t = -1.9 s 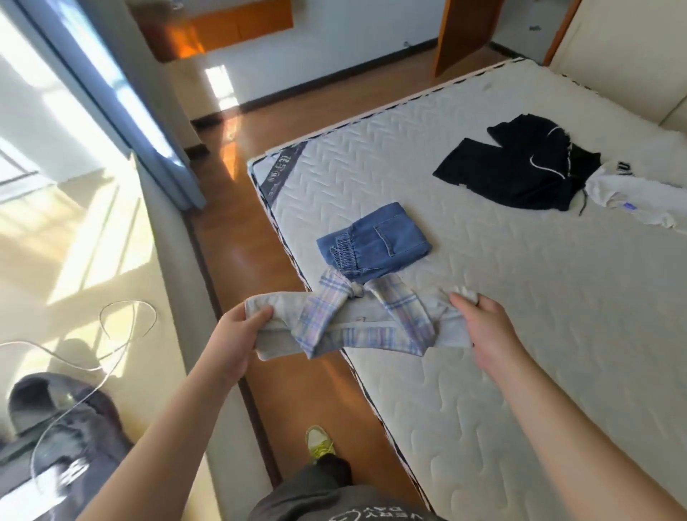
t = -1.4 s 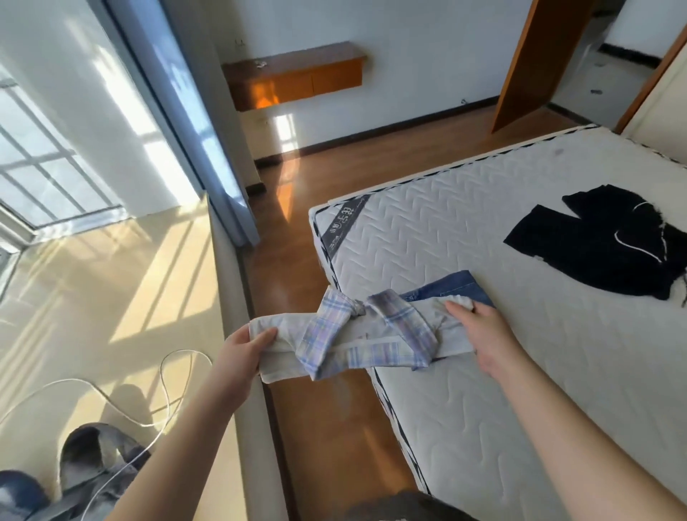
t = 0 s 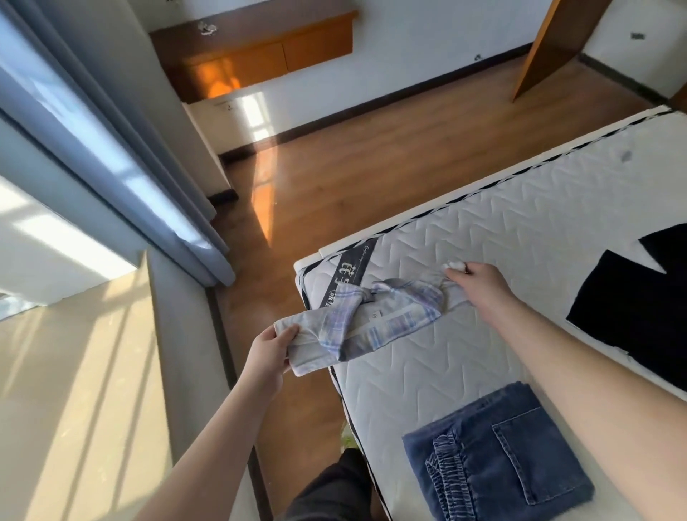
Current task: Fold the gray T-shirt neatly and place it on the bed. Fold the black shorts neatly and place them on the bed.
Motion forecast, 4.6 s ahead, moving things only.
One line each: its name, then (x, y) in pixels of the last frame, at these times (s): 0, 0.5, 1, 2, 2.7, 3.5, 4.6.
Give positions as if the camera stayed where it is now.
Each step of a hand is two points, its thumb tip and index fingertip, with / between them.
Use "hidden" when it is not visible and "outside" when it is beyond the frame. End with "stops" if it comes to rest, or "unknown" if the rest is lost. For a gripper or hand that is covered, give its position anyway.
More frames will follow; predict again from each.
gray T-shirt with plaid collar: (376, 314) (380, 279) (403, 324) (408, 327) (420, 322) stops
left hand: (296, 327)/(299, 326) (338, 295)/(338, 297) (380, 377)/(377, 383) (411, 390)/(409, 366) (422, 434)/(426, 387) (145, 420)/(161, 369) (106, 187)/(103, 181)
right hand: (443, 269)/(445, 273) (444, 261)/(446, 267) (477, 336)/(480, 341) (448, 375)/(460, 357) (493, 462)/(497, 427) (252, 379)/(259, 351) (161, 174)/(163, 164)

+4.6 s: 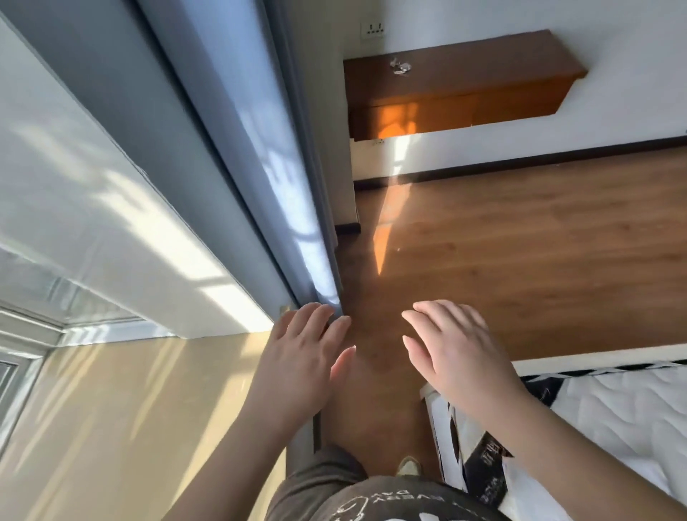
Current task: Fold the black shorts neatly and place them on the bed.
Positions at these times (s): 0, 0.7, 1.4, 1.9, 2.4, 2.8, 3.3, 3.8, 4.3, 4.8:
left hand: (348, 346)/(338, 326) (375, 205)/(373, 188) (510, 108)/(513, 100) (609, 64)/(612, 71) outside outside outside outside outside outside
right hand: (415, 340)/(416, 320) (420, 213)/(423, 205) (530, 127)/(536, 122) (623, 90)/(636, 96) outside outside outside outside outside outside

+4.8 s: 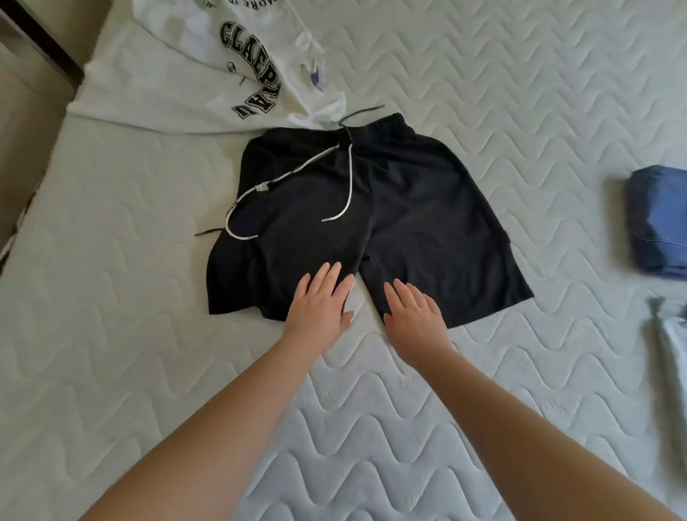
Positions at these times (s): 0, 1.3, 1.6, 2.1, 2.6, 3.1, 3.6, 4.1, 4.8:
black drawstring shorts: (365, 215) (368, 228) (371, 273) (386, 369) (390, 415) (391, 414) (390, 409) (401, 443) hidden
left hand: (352, 310)/(348, 272) (346, 303)/(347, 281) (363, 373)/(363, 344) outside/(388, 481) (378, 512)/(380, 491) (371, 314)/(377, 296) (348, 297)/(332, 279) (353, 348)/(351, 323) unknown
right hand: (383, 310)/(388, 277) (382, 295)/(381, 277) (396, 363)/(393, 342) (402, 509)/(400, 481) (408, 513)/outside (426, 330)/(422, 307) (424, 300)/(435, 285) (461, 343)/(458, 329) outside

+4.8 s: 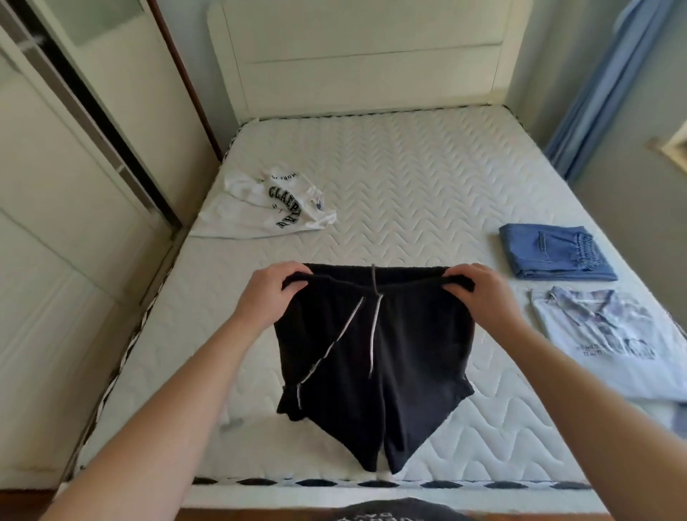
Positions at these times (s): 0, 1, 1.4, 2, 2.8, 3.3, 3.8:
black drawstring shorts: (376, 354) (305, 312) (342, 382) (340, 372) (357, 335) (343, 343) (335, 367)
left hand: (306, 282)/(313, 276) (205, 193)/(237, 182) (286, 230)/(313, 225) (295, 251)/(318, 244) (277, 223)/(282, 201) (262, 219)/(247, 211) (238, 192)/(237, 196)
right hand: (446, 287)/(442, 278) (477, 205)/(452, 192) (455, 267)/(412, 267) (410, 302)/(371, 274) (437, 275)/(401, 273) (477, 249)/(477, 244) (478, 211)/(472, 207)

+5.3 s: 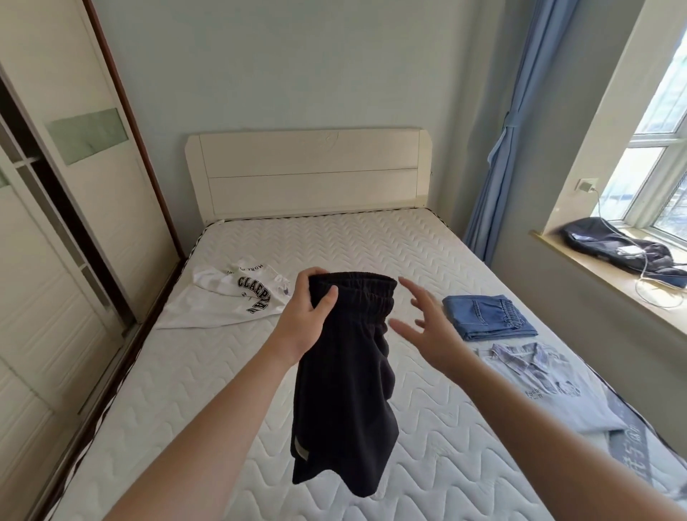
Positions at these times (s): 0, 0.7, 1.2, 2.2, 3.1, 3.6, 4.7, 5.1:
black drawstring shorts: (343, 378) (314, 409) (321, 404) (401, 354) (415, 323) (420, 333) (411, 389) (372, 423)
left hand: (335, 287)/(331, 273) (296, 289)/(308, 296) (290, 317)/(290, 318) (404, 311)/(403, 307) (391, 271)/(393, 262) (356, 319)/(359, 312) (346, 405)/(343, 397) (311, 456)/(307, 449)
right hand: (389, 319)/(395, 280) (352, 344)/(361, 312) (353, 326)/(353, 314) (439, 320)/(440, 312) (476, 317)/(465, 313) (486, 317)/(481, 303) (482, 348)/(476, 340) (428, 371)/(426, 366)

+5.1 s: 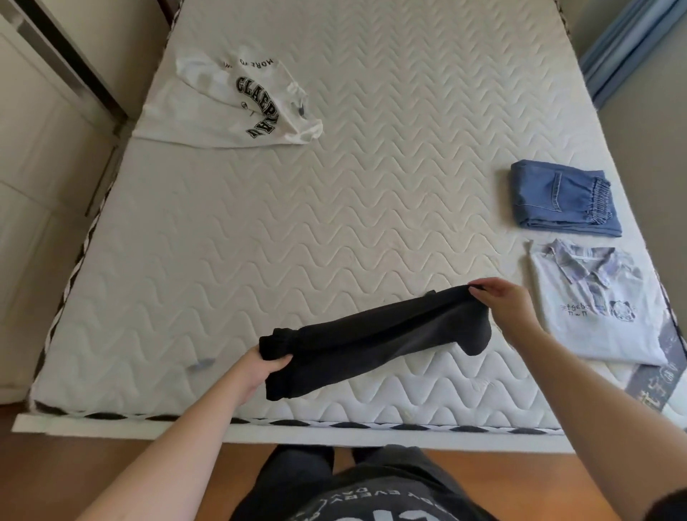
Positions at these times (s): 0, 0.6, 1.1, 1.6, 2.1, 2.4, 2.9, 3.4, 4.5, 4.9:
black drawstring shorts: (374, 338) (306, 307) (303, 298) (308, 303) (286, 295) (315, 301) (311, 296) (313, 299) (314, 298) (318, 292)
left hand: (295, 357)/(293, 343) (225, 317)/(218, 317) (214, 302)/(202, 307) (218, 301)/(197, 305) (319, 263)/(326, 255) (335, 249)/(331, 245) (324, 238)/(324, 237) (327, 240)/(324, 239) (344, 282)/(361, 257) (356, 249)/(357, 250)
right hand: (467, 293)/(468, 287) (335, 245)/(335, 242) (316, 237)/(319, 232) (335, 245)/(343, 239) (356, 271)/(354, 267) (366, 272)/(367, 268) (372, 258)/(377, 260) (380, 253)/(378, 250) (379, 260)/(383, 261) (368, 275)/(368, 258)

